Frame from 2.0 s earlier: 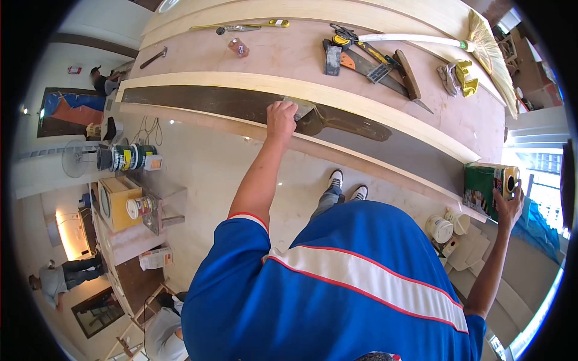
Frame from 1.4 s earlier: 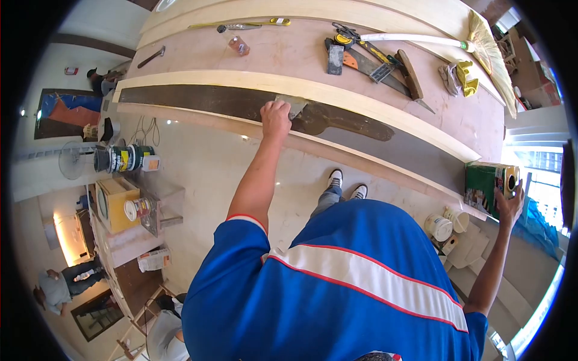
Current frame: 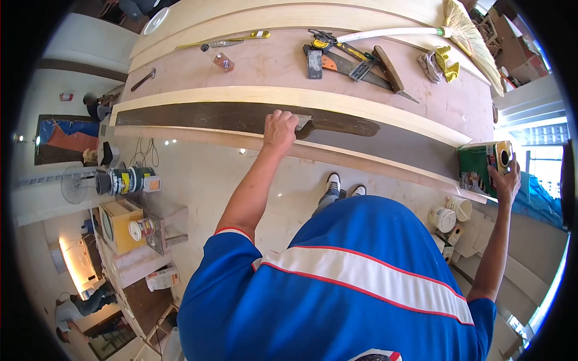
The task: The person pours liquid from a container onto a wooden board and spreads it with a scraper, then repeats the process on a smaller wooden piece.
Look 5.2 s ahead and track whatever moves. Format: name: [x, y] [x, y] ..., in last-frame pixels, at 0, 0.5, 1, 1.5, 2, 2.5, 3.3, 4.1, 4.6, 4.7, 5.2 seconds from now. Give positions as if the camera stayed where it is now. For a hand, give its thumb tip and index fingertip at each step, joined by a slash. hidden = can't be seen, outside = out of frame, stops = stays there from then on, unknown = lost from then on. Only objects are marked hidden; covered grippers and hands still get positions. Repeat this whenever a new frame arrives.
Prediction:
flat metal scraper: [301, 121] [302, 127] [306, 109] [260, 113] [272, 110] [288, 114] [423, 139] [410, 135] [316, 129] [294, 113] [419, 140]
left hand: [291, 125]/[296, 123] [294, 130]/[296, 128] [305, 117]/[302, 119] [260, 122]/[258, 121] [270, 115]/[267, 115] [288, 123]/[286, 123] [423, 154]/[419, 153] [406, 144]/[403, 142] [315, 127]/[313, 127] [296, 116]/[292, 120] [415, 145]/[411, 143]

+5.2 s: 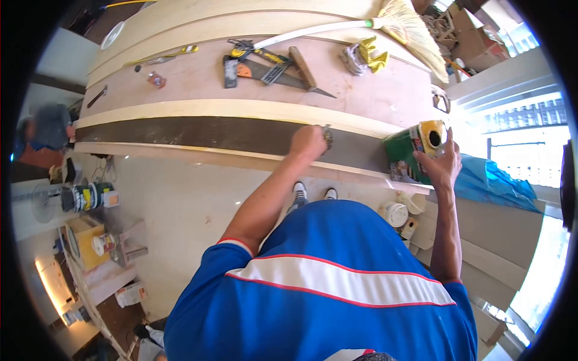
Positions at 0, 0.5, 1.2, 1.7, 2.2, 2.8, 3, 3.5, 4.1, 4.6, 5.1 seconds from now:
flat metal scraper: [326, 134] [227, 127] [319, 141] [317, 163] [321, 153] [322, 142] [357, 145] [314, 127] [351, 130] [372, 137] [397, 153]
green and white rectangular tin can: [415, 152] [413, 86] [411, 78] stops
left hand: [320, 140]/[317, 139] [225, 134]/[224, 134] [313, 154]/[311, 153] [314, 172]/[317, 167] [317, 163]/[315, 162] [326, 155]/[323, 154] [355, 153]/[351, 154] [314, 135]/[312, 135] [349, 138]/[345, 138] [374, 146]/[372, 144] [394, 160]/[394, 158]
right hand: [420, 155]/[452, 129] [419, 83]/[443, 64] [422, 150]/[447, 139] [435, 175]/[454, 167] [432, 186]/[447, 174] [433, 187]/[447, 174] [432, 186]/[446, 173] [431, 185]/[446, 173] [434, 183]/[444, 171] stops

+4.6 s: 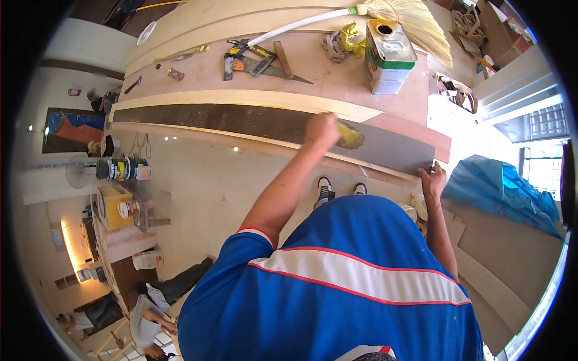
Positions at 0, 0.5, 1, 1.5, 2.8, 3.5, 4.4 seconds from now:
flat metal scraper: [331, 117] [360, 135] [358, 133] [358, 135] [307, 124] [338, 120] [311, 128]
left hand: [332, 126]/[332, 124] [356, 142]/[357, 140] [350, 138]/[354, 133] [350, 137]/[354, 133] [299, 133]/[301, 130] [338, 124]/[335, 124] [308, 120]/[304, 123]

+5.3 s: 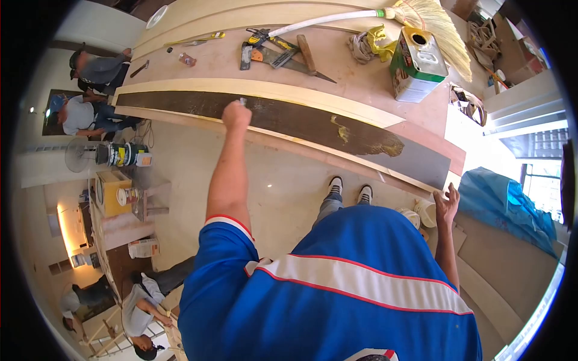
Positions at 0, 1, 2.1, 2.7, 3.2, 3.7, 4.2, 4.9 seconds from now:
flat metal scraper: [242, 103] [366, 126] [430, 157] [455, 179] [408, 147] [391, 142] [376, 138] [318, 132]
left hand: [242, 109]/[242, 107] [364, 134]/[364, 131] [429, 164]/[424, 161] [457, 183]/[452, 180] [404, 156]/[403, 153] [395, 149]/[387, 150] [376, 146]/[372, 144] [320, 136]/[316, 136]
right hand: [436, 193]/[450, 183] [420, 242]/[428, 239] [420, 273]/[418, 277] [429, 263]/[428, 267] [424, 273]/[425, 273] [430, 264]/[429, 261] [425, 262]/[425, 261] [436, 252]/[436, 250]

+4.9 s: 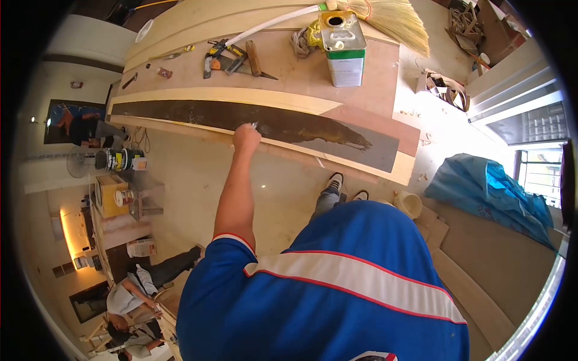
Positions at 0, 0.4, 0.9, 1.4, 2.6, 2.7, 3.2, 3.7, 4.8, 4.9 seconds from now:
flat metal scraper: [254, 126] [281, 123] [320, 119] [386, 133] [383, 173] [381, 163] [367, 166] [387, 152] [390, 154] [388, 147]
left hand: [255, 130]/[253, 130] [331, 144]/[331, 146] [320, 127]/[318, 128] [384, 137]/[384, 136] [381, 177]/[383, 175] [378, 168]/[380, 166] [361, 175]/[366, 167] [381, 160]/[387, 152] [387, 161]/[389, 156] [386, 152]/[387, 147]
right hand: [405, 244]/[406, 242] [405, 245]/[406, 244] [403, 251]/[404, 251] [402, 255]/[404, 256] [402, 262]/[402, 266] [402, 263]/[402, 267] [406, 257]/[405, 260] [405, 260]/[404, 261] [404, 255]/[404, 259] [402, 259]/[403, 264]

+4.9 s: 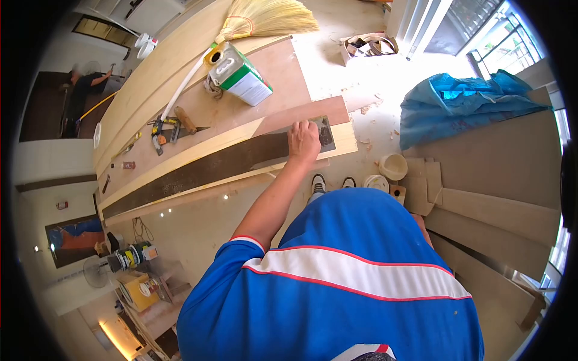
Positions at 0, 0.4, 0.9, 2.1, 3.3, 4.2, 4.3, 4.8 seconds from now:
flat metal scraper: [313, 129] [318, 130] [317, 124] [320, 145] [322, 137] [320, 134] [315, 135] [321, 126]
left hand: [314, 134]/[313, 129] [316, 136]/[317, 134] [317, 130]/[319, 129] [317, 156]/[323, 153] [316, 148]/[323, 145] [313, 141]/[322, 139] [308, 142]/[317, 140] [316, 128]/[319, 130]
right hand: [403, 218]/[408, 221] [405, 223]/[408, 227] [407, 225]/[409, 229] [407, 222]/[408, 226] [396, 240]/[399, 245] [383, 244]/[384, 243] [382, 241]/[384, 241] [387, 239]/[388, 237]

